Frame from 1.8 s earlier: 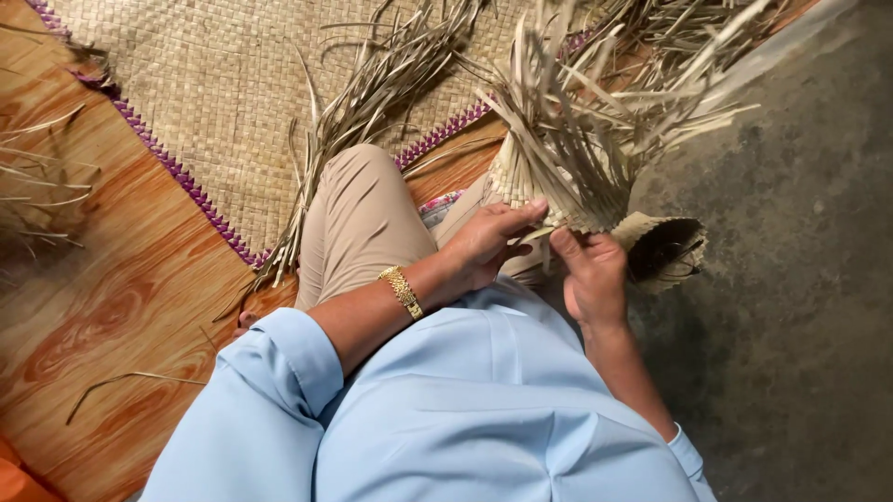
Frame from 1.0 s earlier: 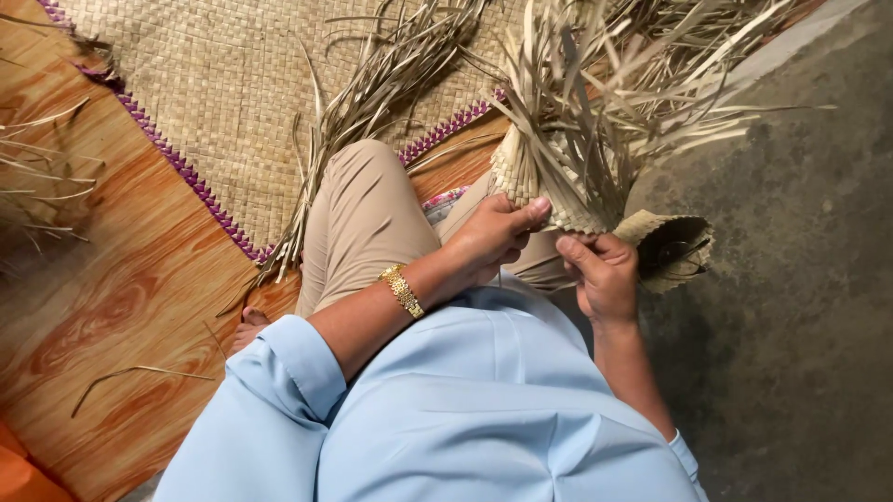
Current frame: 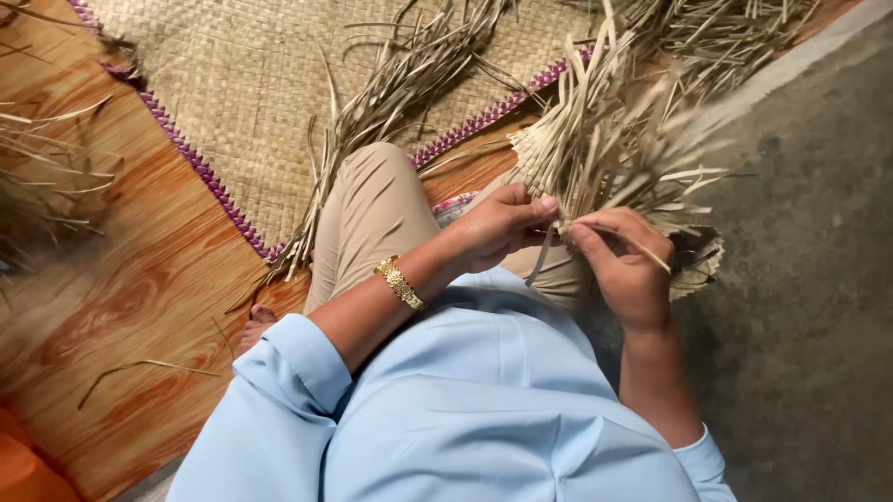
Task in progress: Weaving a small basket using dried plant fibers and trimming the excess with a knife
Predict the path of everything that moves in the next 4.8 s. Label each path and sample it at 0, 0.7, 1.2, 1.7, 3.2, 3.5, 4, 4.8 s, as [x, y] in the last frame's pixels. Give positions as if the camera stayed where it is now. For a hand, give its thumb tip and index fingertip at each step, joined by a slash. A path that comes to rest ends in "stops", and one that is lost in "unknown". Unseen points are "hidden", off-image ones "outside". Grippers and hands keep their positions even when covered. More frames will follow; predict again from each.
left hand: [561, 202]/[558, 213] [559, 204]/[550, 215] [557, 210]/[553, 224] [559, 223]/[562, 240] [568, 226]/[561, 212] [566, 197]/[556, 202] [554, 196]/[546, 216] [550, 215]/[530, 223]
right hand: [571, 224]/[577, 224] [574, 219]/[577, 218] [567, 225]/[570, 221] [580, 212]/[590, 207] [579, 210]/[575, 206] [568, 218]/[566, 206] [556, 222]/[561, 208] [560, 228]/[561, 218]

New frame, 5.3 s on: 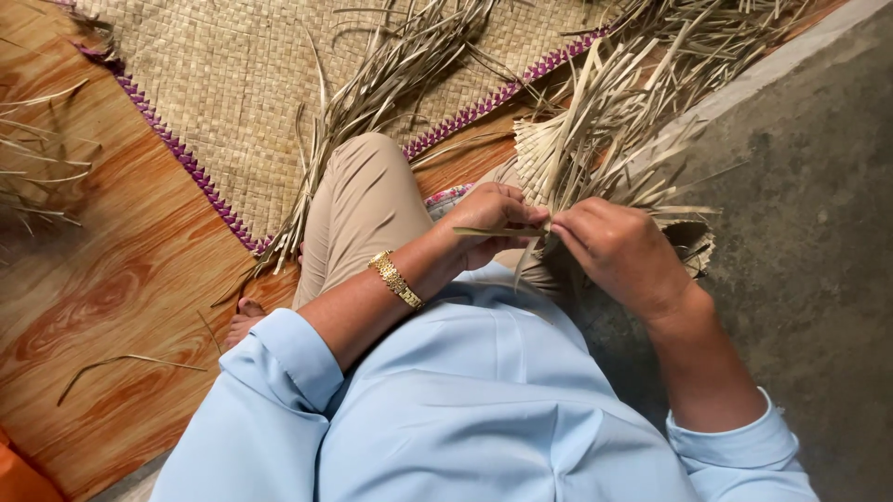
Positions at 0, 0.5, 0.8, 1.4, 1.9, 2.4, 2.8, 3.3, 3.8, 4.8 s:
left hand: [546, 213]/[523, 219] [544, 212]/[521, 215] [551, 211]/[535, 219] [557, 212]/[535, 220] [567, 213]/[548, 225] [566, 205]/[543, 226] [568, 198]/[561, 215] [580, 209]/[573, 215] [575, 213]/[569, 215] [582, 228]/[575, 219]
right hand: [558, 226]/[558, 225] [553, 221]/[557, 215] [555, 226]/[559, 222] [557, 229]/[562, 222] [568, 246]/[572, 232] [501, 270]/[498, 264] [574, 228]/[580, 224] [610, 215]/[615, 203] [601, 235]/[604, 229] [591, 247]/[594, 247]

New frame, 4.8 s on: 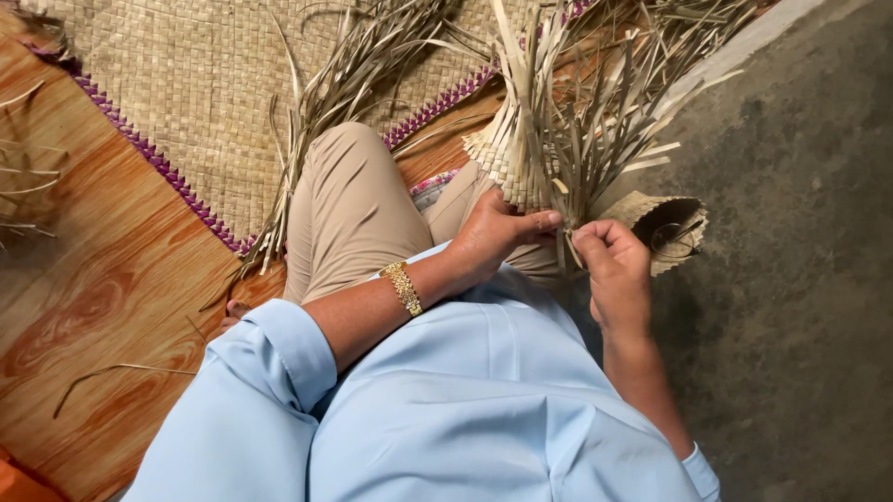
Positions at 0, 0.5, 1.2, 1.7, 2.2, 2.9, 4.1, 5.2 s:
unfinished woven basket with loose fiber ends: [541, 160] [539, 158] [518, 160] [510, 154] [515, 145] [518, 158] [526, 158] [517, 158]
left hand: [565, 215]/[558, 206] [565, 223]/[554, 230] [578, 217]/[567, 204] [556, 201]/[537, 181] [586, 198]/[552, 181] [584, 216]/[557, 196] [563, 226]/[548, 186] [556, 225]/[545, 183]
right hand: [577, 233]/[579, 233] [580, 237]/[584, 238] [592, 223]/[599, 224] [594, 223]/[602, 227] [598, 223]/[599, 224] [579, 226]/[597, 224] [575, 232]/[584, 226] [564, 232]/[573, 230]

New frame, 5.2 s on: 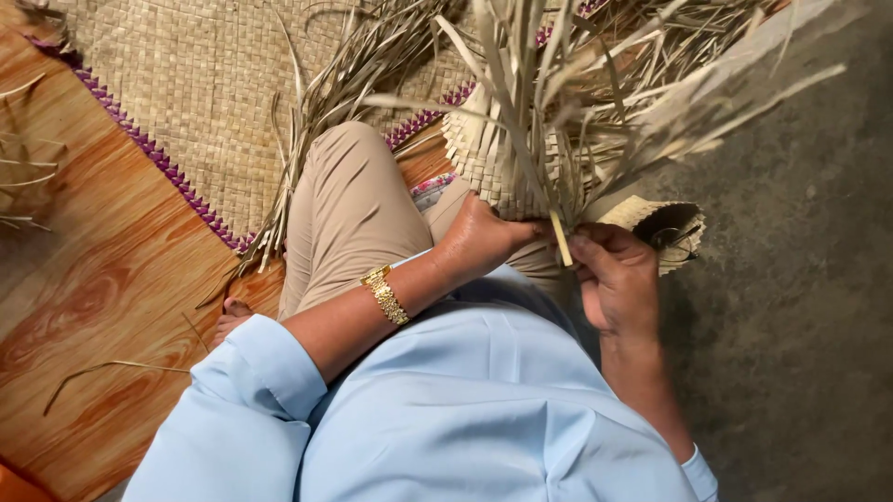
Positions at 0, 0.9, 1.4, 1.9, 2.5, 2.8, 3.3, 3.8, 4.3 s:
unfinished woven basket with loose fiber ends: [522, 160] [567, 191] [576, 207] [574, 199] [568, 201] [569, 200] stops
left hand: [560, 227]/[549, 186] [572, 216]/[560, 223] [567, 238]/[555, 243] [573, 152]/[553, 150] [562, 209]/[554, 186] [560, 200]/[555, 182] [564, 202]/[571, 182] [561, 209]/[564, 193] [566, 198]/[562, 198]
right hand: [567, 235]/[576, 233] [581, 205]/[596, 210] [631, 171]/[639, 188] [614, 195]/[622, 197] [597, 198]/[607, 203] [595, 198]/[601, 204] [595, 194]/[600, 201] [595, 191]/[600, 203] [595, 201]/[606, 206]

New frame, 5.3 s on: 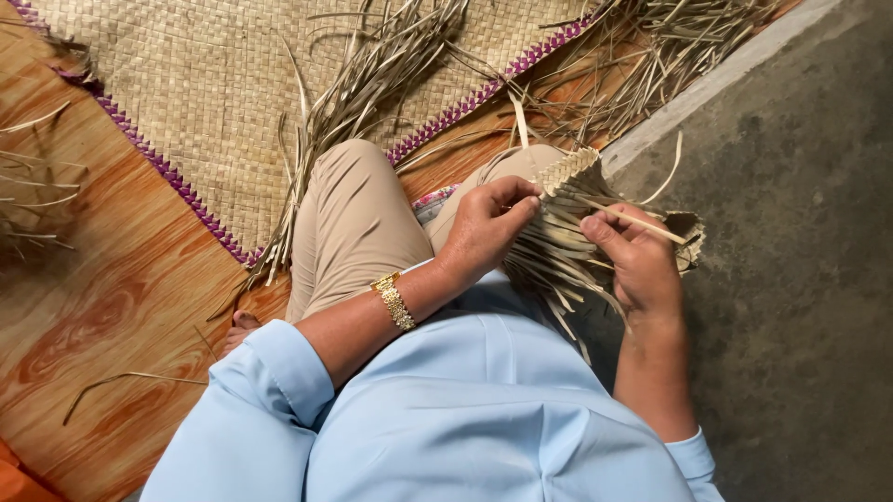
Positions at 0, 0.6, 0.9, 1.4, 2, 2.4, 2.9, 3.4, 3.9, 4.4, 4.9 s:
unfinished woven basket with loose fiber ends: [565, 212] [579, 216] [577, 220] [571, 230] [569, 232] [566, 233] [569, 230] [577, 219] [570, 216] stops
left hand: [537, 204]/[543, 194] [565, 213]/[571, 211] [564, 213]/[577, 205] [565, 219]/[569, 206] [545, 221]/[566, 204] [559, 206]/[562, 204] [556, 202]/[561, 201] [547, 210]/[559, 190] [539, 216]/[557, 188] [544, 220]/[553, 187] [539, 214]/[558, 187]
right hand: [580, 215]/[588, 220] [605, 193]/[617, 178] [585, 180]/[588, 173] [572, 169]/[575, 169] [575, 163]/[579, 167] [569, 164]/[574, 165] [564, 171]/[567, 172] [604, 190]/[619, 184] [593, 214]/[596, 197] [600, 211]/[612, 200] [599, 192]/[601, 185]

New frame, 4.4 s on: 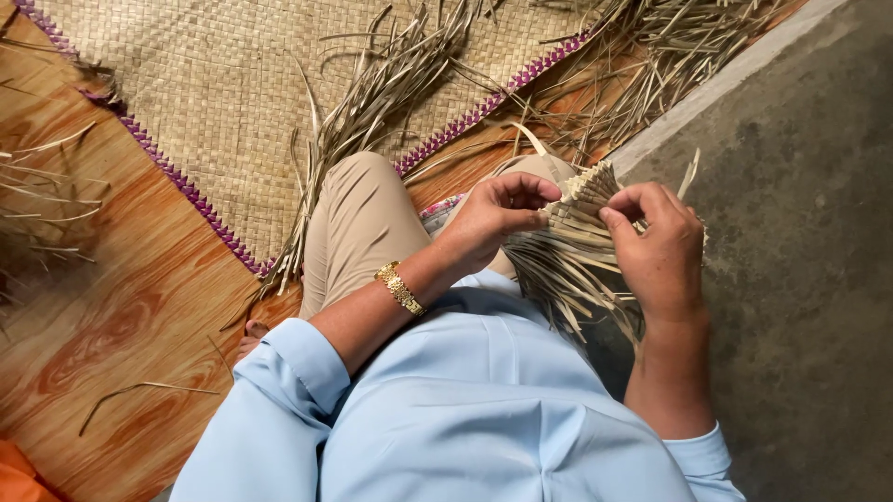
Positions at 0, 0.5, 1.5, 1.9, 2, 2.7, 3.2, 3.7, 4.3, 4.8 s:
left hand: [549, 222]/[556, 191] [544, 217]/[562, 191] [558, 212]/[551, 191] [554, 216]/[550, 197] [554, 219]/[550, 200] [541, 213]/[534, 194] [562, 235]/[563, 210] [555, 213]/[551, 203] [528, 181]/[526, 182] [547, 201]/[535, 194]
right hand: [603, 213]/[614, 202] [602, 194]/[604, 187] [615, 204]/[604, 196] [597, 221]/[595, 208] [594, 227]/[598, 209] [577, 238]/[563, 222] [591, 204]/[592, 216] [590, 205]/[589, 222] [575, 217]/[577, 221] [592, 205]/[589, 211]

